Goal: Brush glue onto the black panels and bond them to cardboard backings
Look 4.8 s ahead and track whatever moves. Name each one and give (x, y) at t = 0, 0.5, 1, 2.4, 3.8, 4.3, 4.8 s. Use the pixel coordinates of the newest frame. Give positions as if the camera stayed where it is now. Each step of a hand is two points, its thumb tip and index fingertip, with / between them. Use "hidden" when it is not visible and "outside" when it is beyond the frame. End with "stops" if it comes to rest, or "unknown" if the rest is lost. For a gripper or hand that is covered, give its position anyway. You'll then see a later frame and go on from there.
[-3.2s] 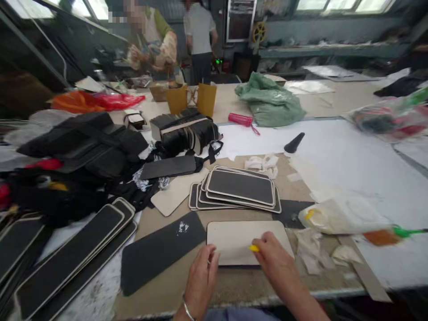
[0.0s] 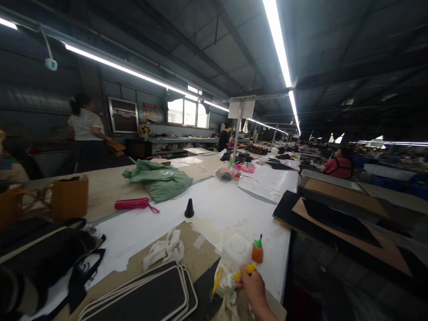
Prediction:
yellow-handled glue brush: (245, 272) outside hidden hidden hidden hidden hidden

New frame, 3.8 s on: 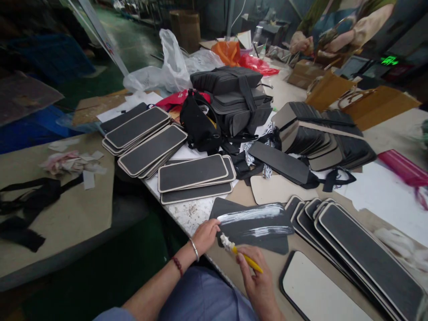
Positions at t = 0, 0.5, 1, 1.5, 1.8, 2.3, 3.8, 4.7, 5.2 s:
yellow-handled glue brush: (241, 254) (264, 249) (286, 248) (240, 223) (239, 226) (260, 236) (304, 231) (295, 249) (286, 240)
black rounded panel: (254, 224) (254, 224) (255, 224) (255, 227) (254, 227) (252, 229) (242, 234) stops
left hand: (214, 227)/(222, 226) (213, 233)/(222, 229) (223, 234)/(223, 238) (220, 236)/(219, 243) (218, 236)/(217, 244) (214, 236)/(212, 244) (206, 240)/(203, 249) stops
right hand: (244, 258)/(238, 255) (264, 251)/(261, 250) (289, 245)/(287, 247) (245, 220)/(245, 220) (246, 223)/(244, 223) (259, 235)/(259, 235) (300, 224)/(300, 225) (293, 247)/(294, 248) (288, 240)/(287, 238)

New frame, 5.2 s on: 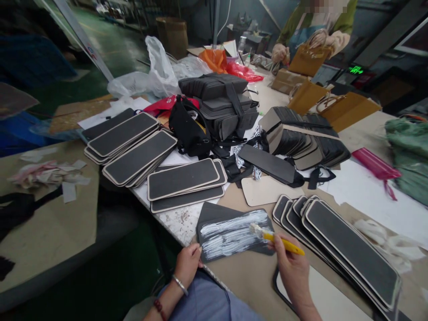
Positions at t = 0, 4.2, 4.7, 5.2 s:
yellow-handled glue brush: (276, 239) outside stops
black rounded panel: (237, 235) outside outside (341, 319)
left hand: (202, 248)/(200, 257) (337, 292)/(313, 280) (302, 275)/(291, 277) (301, 275)/(291, 279)
right hand: (278, 238)/(277, 237) outside outside outside

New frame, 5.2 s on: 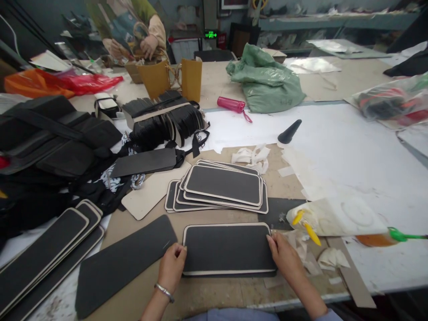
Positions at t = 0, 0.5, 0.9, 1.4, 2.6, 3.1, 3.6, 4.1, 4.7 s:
black rounded panel: (229, 248) (231, 248) (231, 249) (227, 249) (226, 250) (222, 252) stops
beige cardboard backing: (229, 249) (229, 249) (229, 249) (229, 249) (226, 252) (222, 253) stops
left hand: (186, 247)/(183, 257) (185, 247)/(182, 257) (184, 248)/(182, 257) (185, 249)/(183, 258) (178, 252)/(181, 248) (181, 251)/(181, 257) (181, 252)/(182, 256) (181, 252)/(181, 257) (180, 255)/(183, 251)
right hand: (270, 237)/(272, 244) (267, 237)/(271, 244) (267, 237)/(271, 243) (268, 236)/(269, 242) (268, 241)/(271, 249) (265, 252)/(260, 252) (261, 258)/(259, 255) (261, 259)/(260, 254) (265, 262)/(266, 256)

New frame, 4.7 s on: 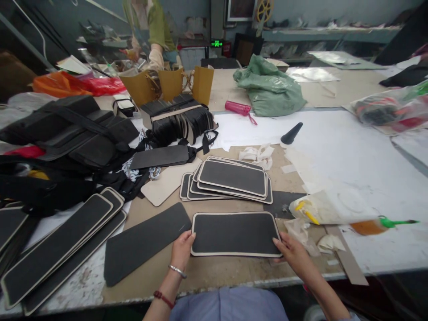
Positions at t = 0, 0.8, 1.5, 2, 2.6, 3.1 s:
black rounded panel: (235, 234) (234, 235) (234, 234) (235, 172) (233, 176) (233, 178)
beige cardboard backing: (235, 235) (234, 236) (234, 235) (235, 173) (233, 177) (233, 179)
left hand: (198, 233)/(199, 232) (197, 232)/(197, 235) (196, 232)/(197, 235) (202, 167)/(203, 172) (198, 172)/(198, 169) (166, 246)/(169, 243)
right hand: (272, 241)/(273, 238) (269, 241)/(269, 241) (271, 240)/(270, 241) (263, 181)/(264, 182) (266, 186)/(267, 188) unknown

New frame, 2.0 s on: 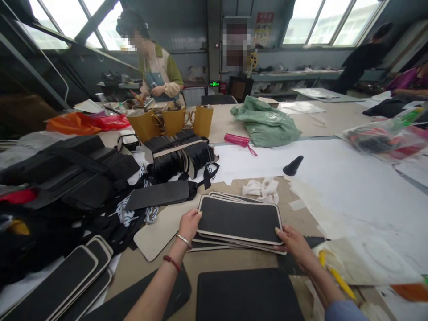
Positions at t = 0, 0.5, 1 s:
left hand: (203, 213)/(204, 217) (199, 216)/(199, 212) outside

